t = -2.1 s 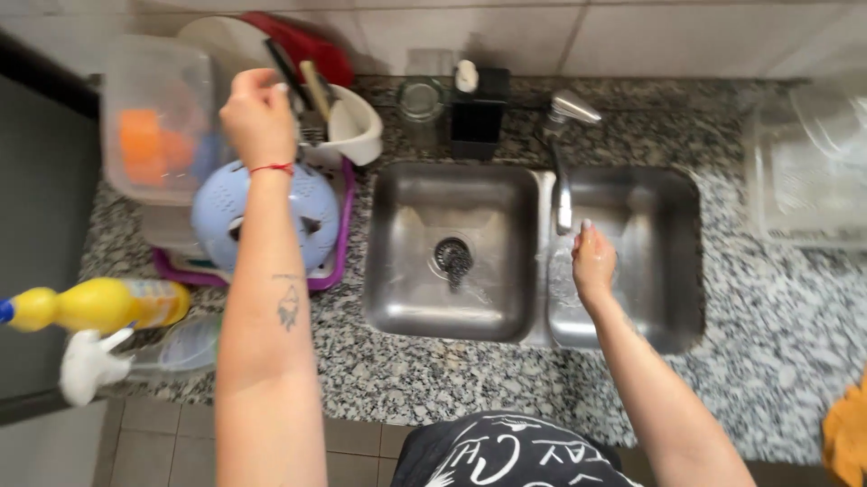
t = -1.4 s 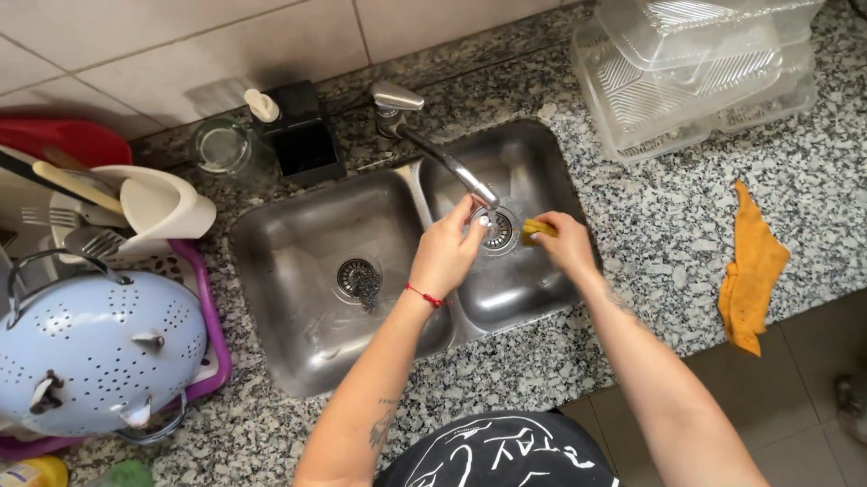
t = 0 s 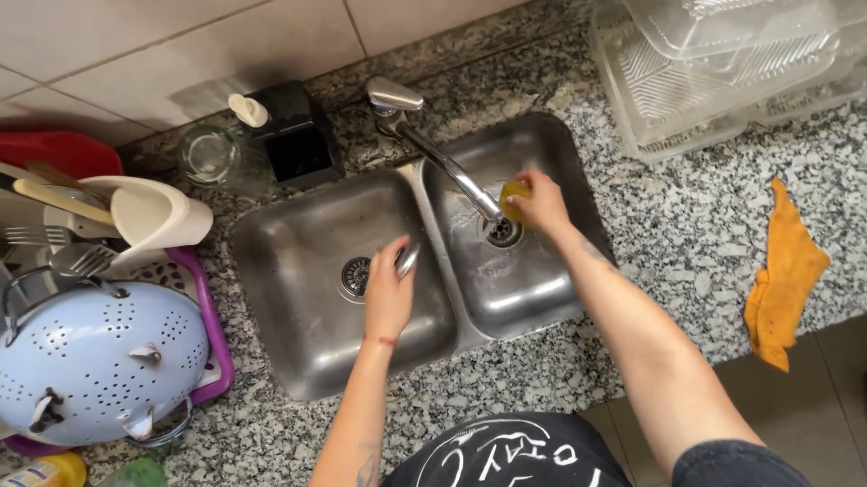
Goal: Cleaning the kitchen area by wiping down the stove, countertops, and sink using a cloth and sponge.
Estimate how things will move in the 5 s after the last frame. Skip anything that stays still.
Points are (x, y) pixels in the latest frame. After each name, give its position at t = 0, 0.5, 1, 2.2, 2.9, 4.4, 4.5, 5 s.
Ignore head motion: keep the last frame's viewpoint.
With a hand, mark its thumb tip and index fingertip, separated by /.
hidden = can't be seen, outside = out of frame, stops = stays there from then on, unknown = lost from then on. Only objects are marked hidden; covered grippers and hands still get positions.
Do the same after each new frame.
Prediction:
yellow sponge: (513, 200) (518, 253) (500, 243) (459, 181) (494, 252) hidden hidden (516, 203)
metal sink strainer: (405, 260) (366, 337) (365, 340) (365, 336) (365, 337) hidden hidden (499, 225)
left hand: (411, 268)/(407, 237) (369, 343)/(369, 321) (370, 346)/(368, 324) (369, 343)/(366, 321) (370, 342)/(367, 320) (493, 192)/(506, 199) (486, 193)/(501, 202) (476, 191)/(506, 204)
right hand: (509, 199)/(518, 179) (528, 257)/(518, 254) (504, 241)/(508, 231) (466, 175)/(462, 174) (496, 260)/(493, 252) (486, 176)/(483, 203) (478, 181)/(476, 208) (512, 208)/(506, 197)

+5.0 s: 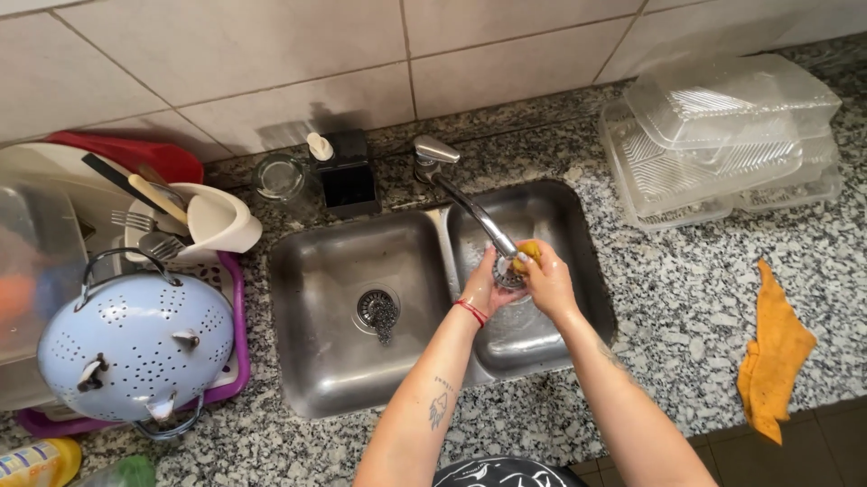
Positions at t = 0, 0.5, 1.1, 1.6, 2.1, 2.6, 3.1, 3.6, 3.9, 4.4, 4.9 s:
yellow sponge: (526, 254) (514, 301) (502, 350) (502, 350) (504, 307) (469, 197) (477, 213) (485, 232) (489, 269) (452, 262) (416, 255)
metal sink strainer: (508, 273) (456, 278) (358, 361) (362, 371) (356, 374) (354, 369) (350, 368) (350, 375) stops
left hand: (491, 240)/(516, 256) (464, 284)/(457, 262) (365, 369)/(359, 356) (369, 369)/(366, 359) (366, 369)/(362, 359) (364, 367)/(359, 356) (358, 367)/(355, 355) (365, 376)/(359, 367) (366, 379)/(362, 370) (366, 377)/(362, 367) (364, 373)/(361, 363)
right hand: (522, 256)/(518, 247) (500, 251)/(502, 271) (503, 341)/(493, 311) (505, 300)/(508, 287) (499, 304)/(502, 298) (466, 212)/(488, 203) (437, 191)/(441, 191) (478, 223)/(478, 238) (486, 245)/(485, 242) (489, 237)/(494, 263) (421, 260)/(422, 248)

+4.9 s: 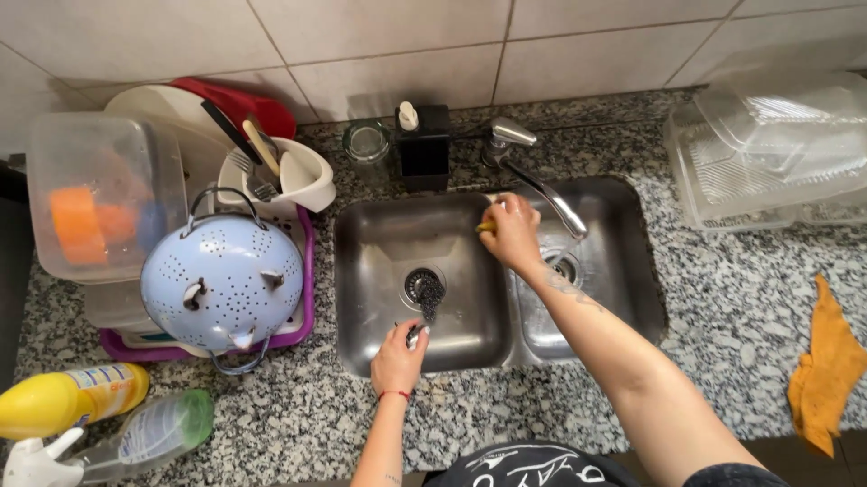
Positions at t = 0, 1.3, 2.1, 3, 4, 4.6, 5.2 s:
yellow sponge: (486, 226) (539, 229) hidden (604, 267) (579, 264) (538, 283) (444, 168)
metal sink strainer: (413, 334) (413, 336) (414, 335) (562, 266) stops
steel wool scourer: (429, 294) (429, 294) (429, 294) (429, 294) (429, 294) (428, 242) (426, 174)
left hand: (428, 331)/(422, 324) (428, 324)/(423, 319) (432, 328)/(426, 322) (557, 264)/(549, 256) (466, 316)/(465, 314) (445, 307)/(441, 297) (437, 193)/(433, 181)
right hand: (487, 234)/(490, 222) (551, 232)/(541, 226) (567, 264)/(569, 293) (592, 265)/(592, 266) (575, 264)/(583, 267) (547, 291)/(546, 274) (441, 187)/(445, 157)

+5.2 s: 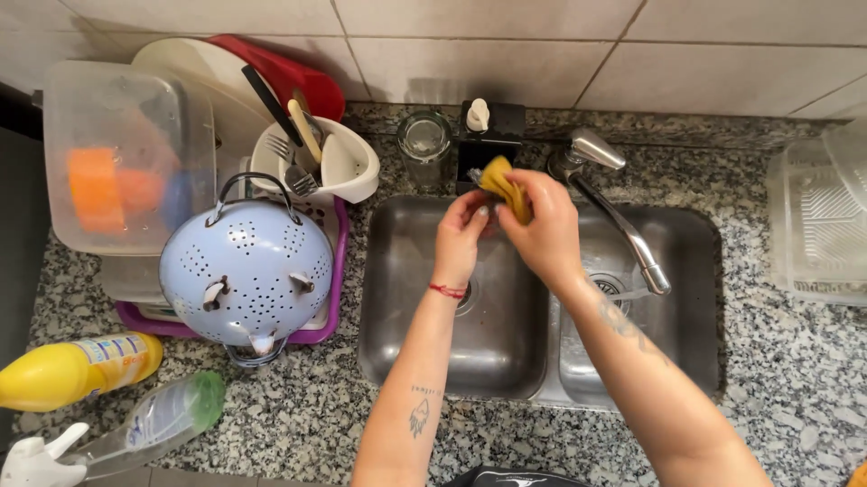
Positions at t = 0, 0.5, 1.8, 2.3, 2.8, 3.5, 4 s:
yellow sponge: (504, 185) (481, 156) (491, 160) stops
orange cloth: hidden hidden (760, 415) (722, 181) (646, 188) (560, 206) (673, 202)
chrome faucet handle: (597, 150) (597, 150) (622, 153) (599, 152) stops
left hand: (488, 208)/(486, 192) (470, 208)/(478, 158) (616, 227)/(650, 186) (580, 243)/(607, 202) (421, 372)/(427, 358) (433, 373)/(441, 363) (445, 367)/(448, 360)
right hand: (498, 209)/(509, 177) (488, 167)/(498, 149) (753, 443)/(768, 415) (750, 178)/(749, 164) (622, 178)/(630, 144) (550, 203)/(532, 189) (709, 235)/(686, 213)

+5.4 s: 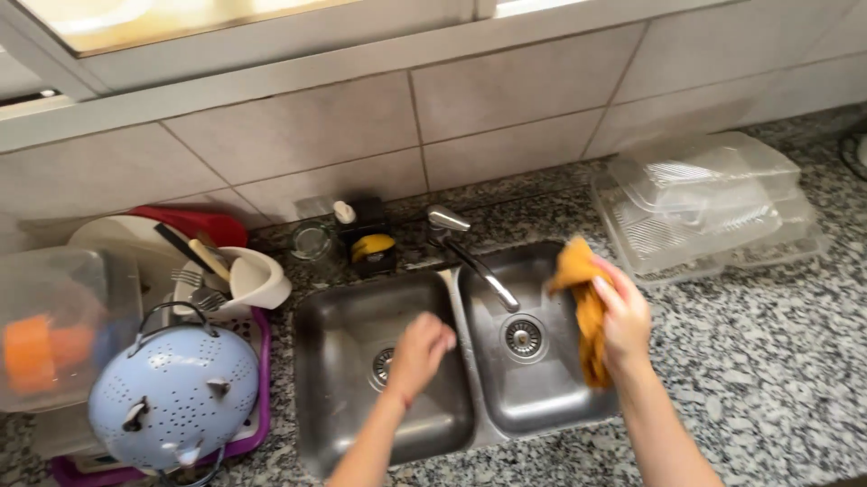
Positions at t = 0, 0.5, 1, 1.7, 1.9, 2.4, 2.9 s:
orange cloth: (587, 304) (419, 206) (511, 265) (494, 253) (491, 255) (484, 282) (633, 407)
left hand: (448, 335)/(446, 339) (359, 448)/(364, 445) (369, 454)/(376, 449) (356, 473)/(363, 468) (342, 479)/(353, 474) (369, 472)/(375, 464) (410, 458)/(416, 458)
right hand: (594, 285)/(592, 261) (423, 234)/(429, 207) (479, 242)/(510, 244) (461, 248)/(462, 244) (458, 261)/(458, 247) (471, 292)/(492, 281) (603, 446)/(634, 402)

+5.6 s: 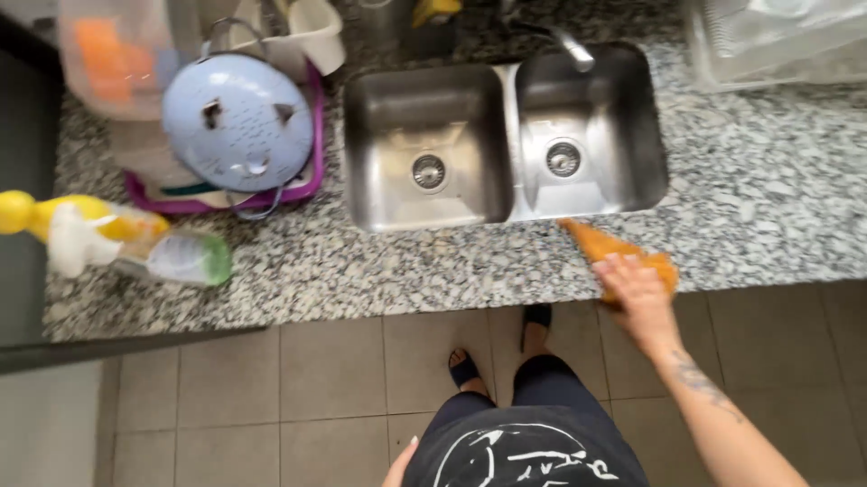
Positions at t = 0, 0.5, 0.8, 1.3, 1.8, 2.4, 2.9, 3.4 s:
orange cloth: (623, 260) (601, 265) (626, 179) (625, 93) (565, 96) (553, 148) (526, 258) (528, 256)
left hand: (424, 474)/(417, 441) (521, 273)/(522, 258) (591, 144)/(578, 134) (625, 59)/(648, 33) (479, 79)/(466, 96) (444, 124)/(430, 138) (438, 287)/(420, 274) (484, 256)/(460, 221)
right hand: (621, 303)/(600, 267) (612, 263)/(612, 239) (664, 166)/(636, 149) (603, 113)/(631, 22) (648, 92)/(638, 72) (674, 104)/(658, 102) (613, 264)/(600, 254) (575, 262)/(574, 220)

